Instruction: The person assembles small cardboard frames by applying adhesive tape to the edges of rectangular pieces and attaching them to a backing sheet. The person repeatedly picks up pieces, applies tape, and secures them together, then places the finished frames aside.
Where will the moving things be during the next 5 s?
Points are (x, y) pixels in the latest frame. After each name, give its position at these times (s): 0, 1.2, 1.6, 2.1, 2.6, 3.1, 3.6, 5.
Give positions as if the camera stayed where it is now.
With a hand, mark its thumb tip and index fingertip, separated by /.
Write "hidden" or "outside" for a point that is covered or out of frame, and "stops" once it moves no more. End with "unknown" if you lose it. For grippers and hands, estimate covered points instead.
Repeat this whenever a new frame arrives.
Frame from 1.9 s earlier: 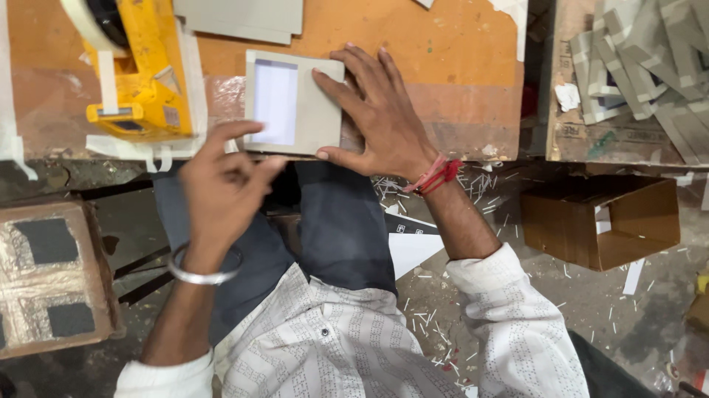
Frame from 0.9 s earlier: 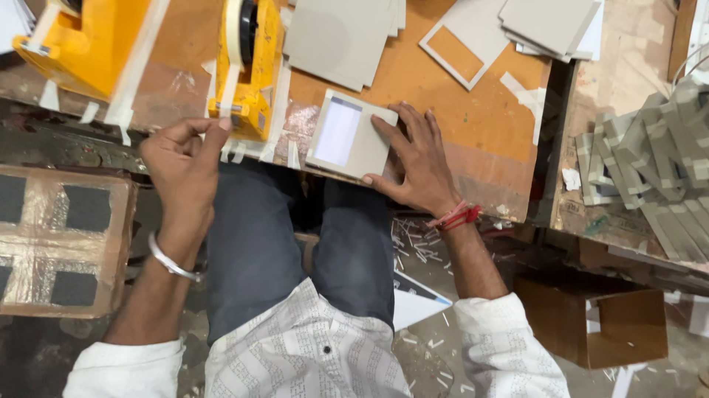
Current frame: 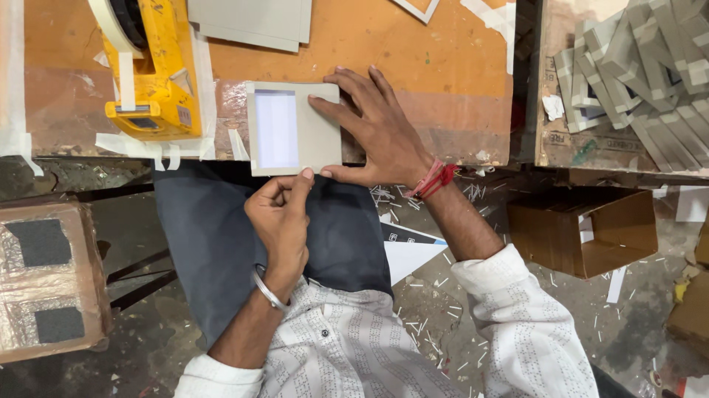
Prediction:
folded grey cardboard window frame: (295, 129) (290, 134) (289, 138) (285, 132) (281, 116) (297, 98) (305, 99) (314, 96)
left hand: (308, 171)/(310, 186) (310, 201)/(312, 182) (303, 183)/(305, 192) (300, 177)/(292, 177) (251, 109)/(233, 100) (280, 152)/(265, 123) (282, 153)/(273, 128) (283, 144)/(281, 144)
right hand: (327, 174)/(315, 100) (321, 179)/(308, 106) (320, 181)/(308, 107) (317, 177)/(319, 100) (344, 128)/(326, 115) (324, 148)/(336, 129) stops

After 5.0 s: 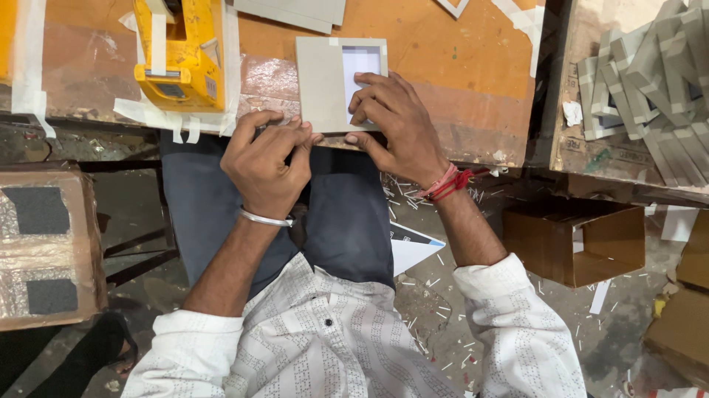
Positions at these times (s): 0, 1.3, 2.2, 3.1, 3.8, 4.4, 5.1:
folded grey cardboard window frame: (342, 85) (340, 89) (338, 86) (341, 86) (329, 105) stops
short strip of masking tape: hidden hidden hidden (67, 89) (275, 145) (262, 140) (265, 151)
left hand: (307, 131)/(306, 131) (130, 110)/(128, 103) (122, 103)/(109, 101) (132, 100)/(67, 93) (317, 147)/(278, 144) (302, 143)/(259, 136) (312, 167)/(271, 147)
right hand: (347, 141)/(361, 125) (349, 140)/(350, 135) (345, 137)/(347, 133) (349, 138)/(351, 134) (353, 154)/(352, 150) stops

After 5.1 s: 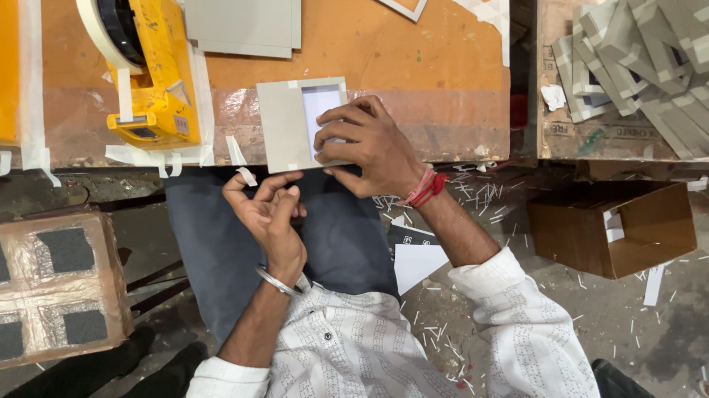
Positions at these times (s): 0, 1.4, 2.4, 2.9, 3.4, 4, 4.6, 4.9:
folded grey cardboard window frame: (304, 125) (304, 130) outside hidden hidden hidden hidden hidden
grey and white cardboard blank with window: (240, 24) (240, 24) (240, 24) (240, 24) (240, 24) (240, 24) (373, 46) (377, 62)
short strip of masking tape: (247, 176) (282, 224) (295, 216) (295, 212) (286, 207) (204, 245) (243, 188) (238, 187)
left hand: (293, 186)/(254, 172) (293, 223)/(287, 220) (286, 209)/(290, 213) (291, 208)/(292, 211) (291, 211)/(285, 203) (244, 248)/(209, 238) (246, 183)/(251, 190) (231, 141)/(244, 163)
right hand: (331, 171)/(330, 163) (318, 178)/(318, 162) outside unknown

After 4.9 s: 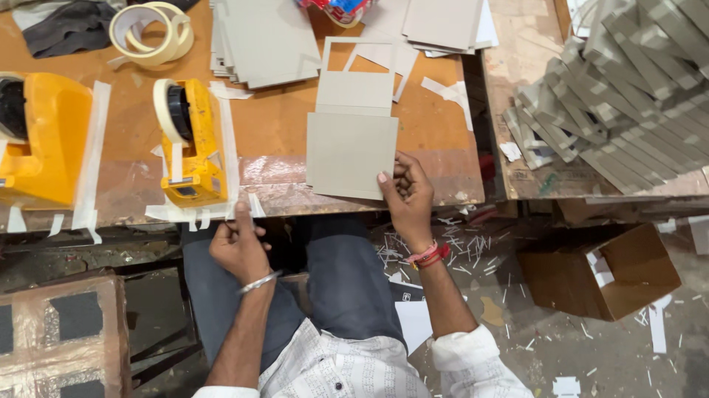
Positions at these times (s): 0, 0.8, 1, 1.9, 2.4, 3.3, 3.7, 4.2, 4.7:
grey and white cardboard blank with window: (353, 133) (343, 260) (337, 269) (348, 286) (351, 157) stops
short strip of masking tape: (248, 233) (240, 221) stops
left hand: (241, 205)/(251, 223) (292, 267)/(304, 252) (293, 259)/(265, 229) (294, 284)/(316, 268) (318, 251)/(331, 235) (320, 208)/(318, 201) (321, 212)/(321, 201) stops
right hand: (380, 174)/(388, 153) (408, 237)/(392, 206) (376, 244)/(398, 193) (367, 270)/(362, 248) (326, 201)/(316, 207) (331, 190)/(308, 179) (331, 201)/(312, 183) (327, 208)/(314, 183) (329, 207)/(314, 182)

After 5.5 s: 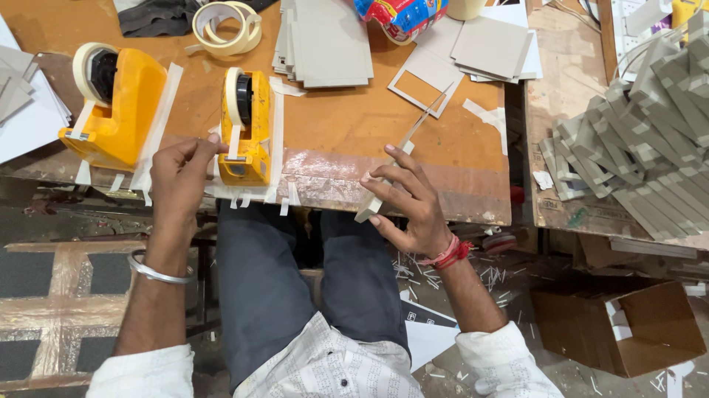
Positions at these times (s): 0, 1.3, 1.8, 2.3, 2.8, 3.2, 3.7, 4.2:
grey and white cardboard blank with window: (399, 160) (400, 158) (403, 159) (402, 161) (403, 161) (401, 160) (400, 159) (385, 169)
short strip of masking tape: hidden hidden (333, 181) (338, 183) (338, 185) (336, 186) (349, 139) (304, 183)
left hand: (222, 134)/(225, 142) (276, 212)/(234, 197) (370, 214)/(337, 186) (372, 214)/(340, 187) (372, 214)/(341, 190) (364, 221)/(332, 180) (380, 183)/(350, 140) (328, 204)/(304, 183)
right hand: (373, 215)/(365, 184) (375, 216)/(366, 185) (376, 218)/(369, 188) (373, 220)/(367, 188) (375, 219)/(369, 189) (377, 223)/(371, 186) (368, 216)/(390, 154) (370, 254)/(423, 223)

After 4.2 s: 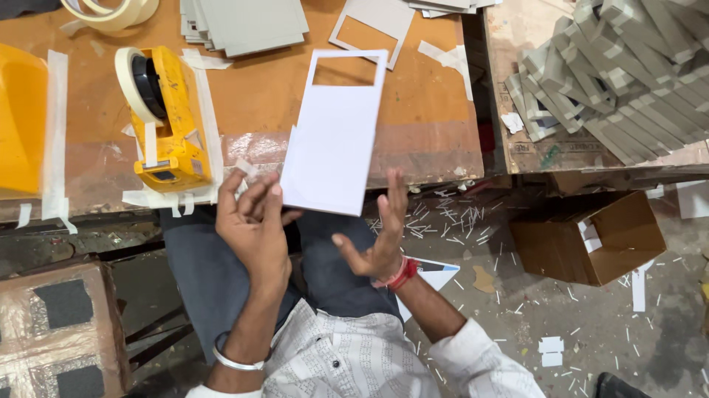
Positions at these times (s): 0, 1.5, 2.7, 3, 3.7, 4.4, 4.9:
grey and white cardboard blank with window: (335, 135) (344, 132) (344, 132) (342, 128) (334, 128) (341, 186) (378, 241)
short strip of masking tape: (245, 167) (281, 160) (326, 191) hidden hidden hidden hidden
left hand: (277, 187)/(246, 166) (326, 196)/(282, 155) (323, 198)/(324, 210) (325, 192)/(310, 213) (326, 187)/(290, 153) (288, 222)/(262, 210) (271, 225)/(280, 221)
right hand: (333, 232)/(381, 193) (307, 200)/(317, 167) (309, 196)/(319, 170) (313, 192)/(316, 170) (315, 193)/(311, 152) (370, 199)/(412, 147) (444, 194)/(385, 186)

